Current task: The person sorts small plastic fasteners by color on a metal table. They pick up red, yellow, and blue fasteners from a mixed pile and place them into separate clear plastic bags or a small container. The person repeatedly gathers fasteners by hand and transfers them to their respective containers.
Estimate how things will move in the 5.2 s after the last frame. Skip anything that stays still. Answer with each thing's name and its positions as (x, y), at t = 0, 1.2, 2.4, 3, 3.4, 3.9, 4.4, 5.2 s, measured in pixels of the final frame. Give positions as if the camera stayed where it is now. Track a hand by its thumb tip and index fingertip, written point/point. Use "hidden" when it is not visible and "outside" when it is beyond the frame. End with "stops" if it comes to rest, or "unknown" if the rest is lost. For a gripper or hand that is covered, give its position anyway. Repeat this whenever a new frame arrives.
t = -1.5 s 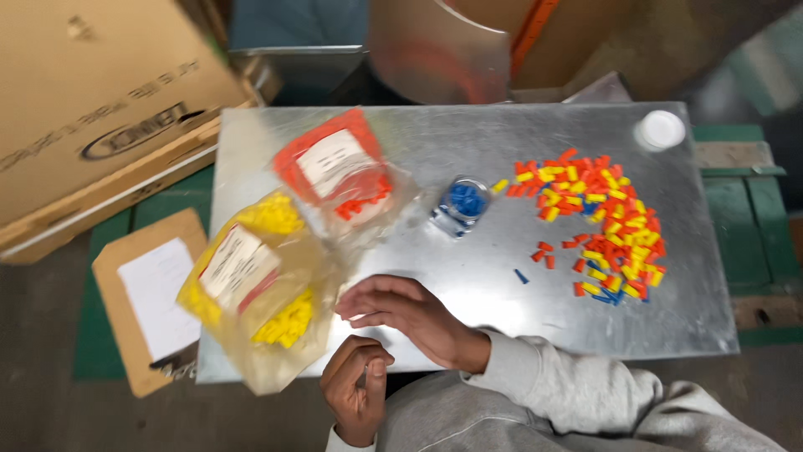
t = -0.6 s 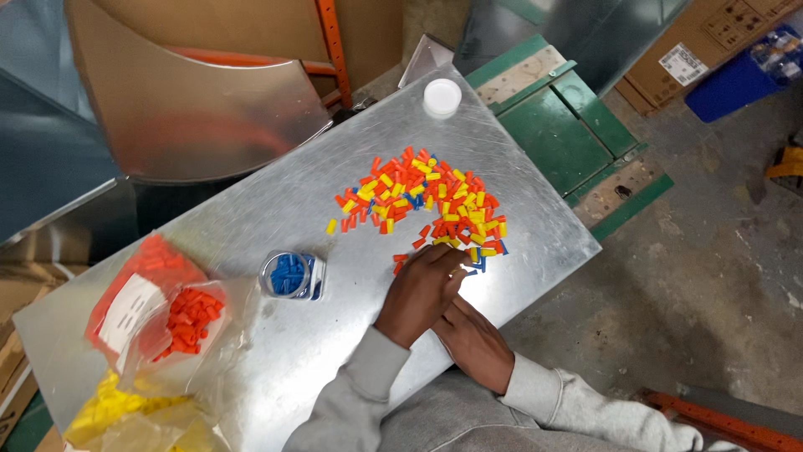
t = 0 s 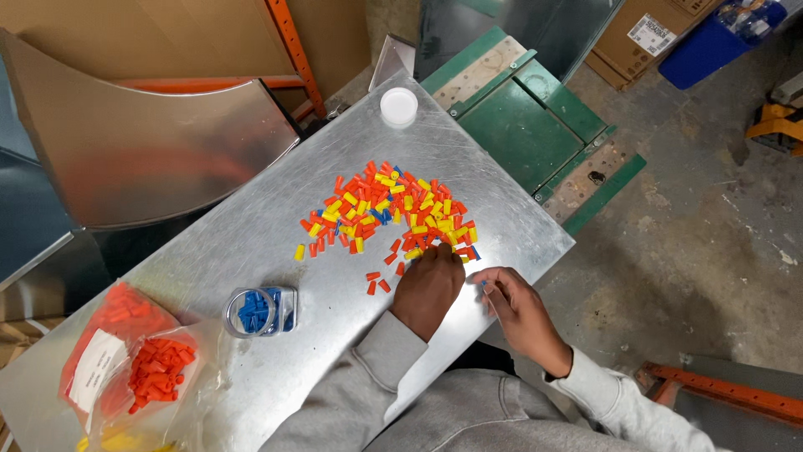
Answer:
handful of blue fasteners: (483, 286) (449, 292) (499, 287) (481, 292) (486, 293) (502, 294) (512, 277) (489, 282)
left hand: (442, 277)/(445, 266) (454, 296)/(456, 283) (455, 259)/(458, 244) (459, 272)/(458, 258) (493, 283)/(482, 259) (488, 285)/(488, 282) (481, 259)/(486, 251) (414, 260)/(415, 249)
right hand: (488, 286)/(470, 278) (465, 285)/(444, 280) (516, 273)/(489, 267) (500, 278)/(474, 273) (508, 277)/(480, 270) (521, 276)/(496, 274) (539, 263)/(507, 256) (503, 265)/(475, 263)

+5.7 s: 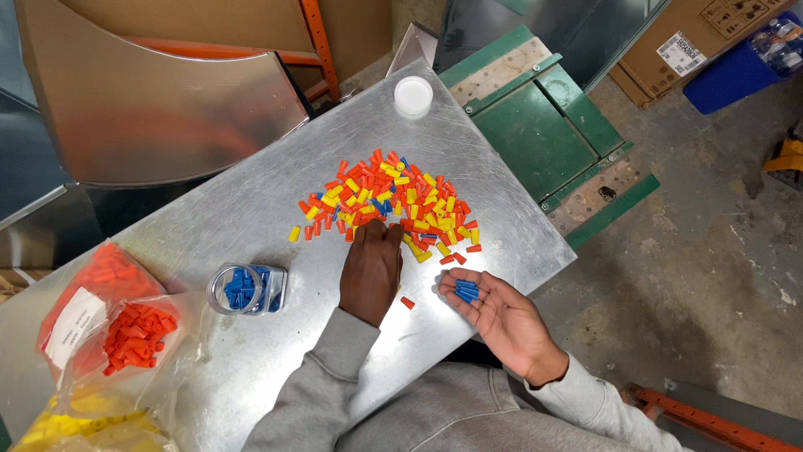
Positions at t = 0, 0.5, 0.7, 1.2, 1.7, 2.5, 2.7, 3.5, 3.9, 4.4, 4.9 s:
handful of blue fasteners: (465, 290) (444, 296) (409, 308) (276, 273) (235, 287) stops
handful of red fasteners: hidden hidden hidden hidden hidden hidden hidden (356, 228) (361, 229) (364, 227) (388, 216)
left hand: (395, 244)/(398, 229) (391, 267)/(401, 266) (378, 312)/(391, 308) (208, 344)/(200, 338) (173, 343)/(178, 330) (345, 241)/(345, 217) (343, 239)/(342, 219) (344, 251)/(336, 235) (343, 251)/(336, 232) (345, 236)/(353, 224) (347, 235)/(352, 227)
right hand: (483, 275)/(453, 273) (460, 281)/(430, 280) (414, 282)/(401, 285) (259, 257)/(236, 271) (224, 272)/(219, 272) (365, 247)/(361, 217) (360, 240)/(351, 210) (375, 237)/(352, 221) (378, 237)/(355, 221) (375, 234)/(357, 224) (390, 207)/(375, 197)

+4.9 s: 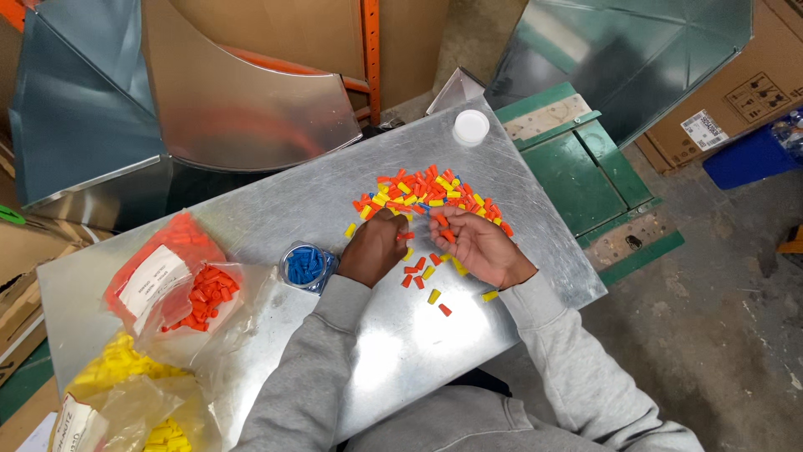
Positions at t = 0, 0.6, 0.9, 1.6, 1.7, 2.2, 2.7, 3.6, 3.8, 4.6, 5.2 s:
handful of red fasteners: (443, 227) (433, 239) (447, 243) (462, 261) (467, 271) (462, 309) (450, 314) (468, 306) (451, 321) (305, 343) hidden
left hand: (400, 240)/(404, 234) (430, 248)/(430, 222) (395, 241)/(402, 232) (428, 267)/(420, 256) (427, 284)/(420, 263) (404, 294)/(413, 277) (412, 302)/(415, 295) (430, 320)/(434, 307) (412, 324)/(416, 315) (298, 396)/(297, 392) (336, 384)/(336, 383)
right hand: (448, 220)/(432, 209) (438, 219)/(415, 221) (453, 228)/(429, 226) (471, 242)/(446, 240) (476, 252)/(449, 249) (468, 291)/(446, 295) (454, 301)/(431, 300) (476, 290)/(454, 291) (459, 304)/(438, 307) (306, 328)/(283, 335) (277, 310)/(248, 303)

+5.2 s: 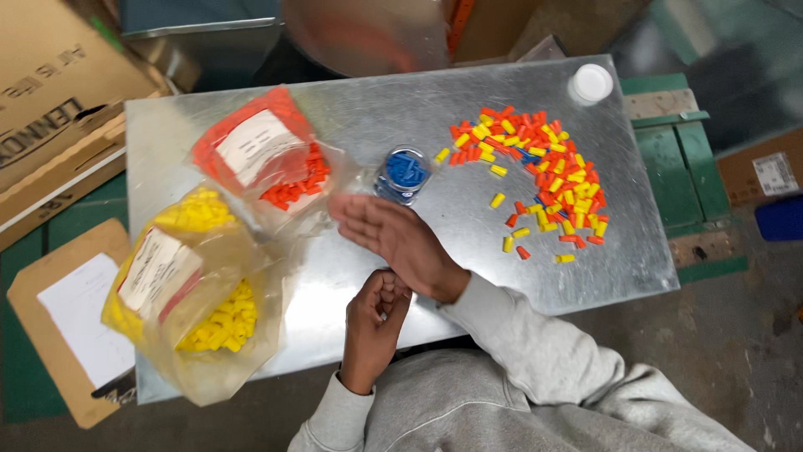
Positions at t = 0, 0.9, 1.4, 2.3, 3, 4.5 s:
small bunch of red fasteners: (465, 154) (462, 137) (464, 147) (407, 250) hidden hidden
left hand: (407, 292)/(408, 291) (487, 149)/(476, 131) (476, 151)/(472, 155) (433, 247)/(414, 249) (395, 263)/(398, 262) (458, 167)/(460, 164)
right hand: (382, 198)/(344, 187) (519, 222)/(509, 216) (527, 223)/(511, 221) (405, 235)/(396, 237) (363, 173)/(343, 167) (486, 172)/(475, 164)

